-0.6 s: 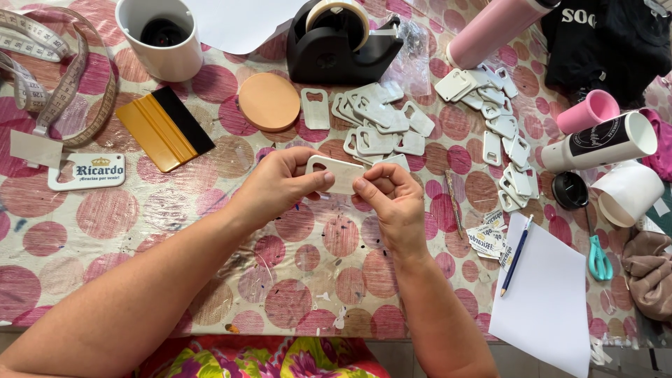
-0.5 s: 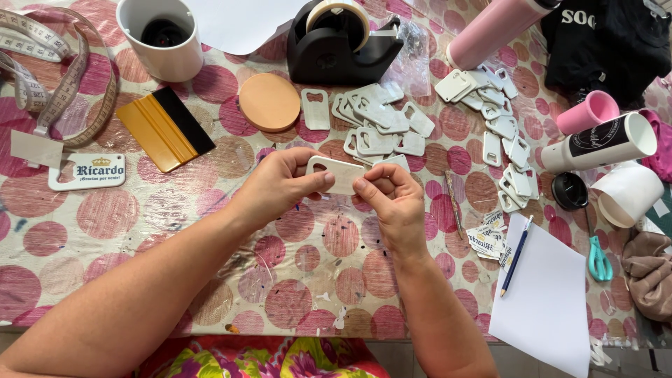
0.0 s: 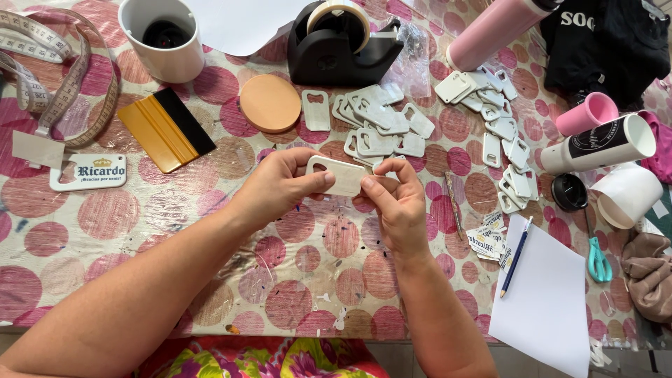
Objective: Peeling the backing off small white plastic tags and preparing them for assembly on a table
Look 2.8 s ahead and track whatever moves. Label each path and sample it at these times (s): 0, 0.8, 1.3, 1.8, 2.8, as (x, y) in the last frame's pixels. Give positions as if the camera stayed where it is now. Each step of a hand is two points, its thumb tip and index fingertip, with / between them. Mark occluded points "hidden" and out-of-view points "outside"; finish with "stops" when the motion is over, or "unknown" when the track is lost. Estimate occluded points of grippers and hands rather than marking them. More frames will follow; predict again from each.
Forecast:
white bottle-opener tag: (337, 176) (337, 179) (342, 176) (338, 74) hidden
left hand: (330, 178)/(333, 166) (331, 179)/(335, 168) (342, 180)/(341, 175) (336, 66)/(337, 61) (361, 65)/(361, 63)
right hand: (368, 179)/(378, 172) (361, 183)/(385, 174) (361, 183)/(387, 176) (399, 12)/(396, 6) (417, 34)/(412, 36)

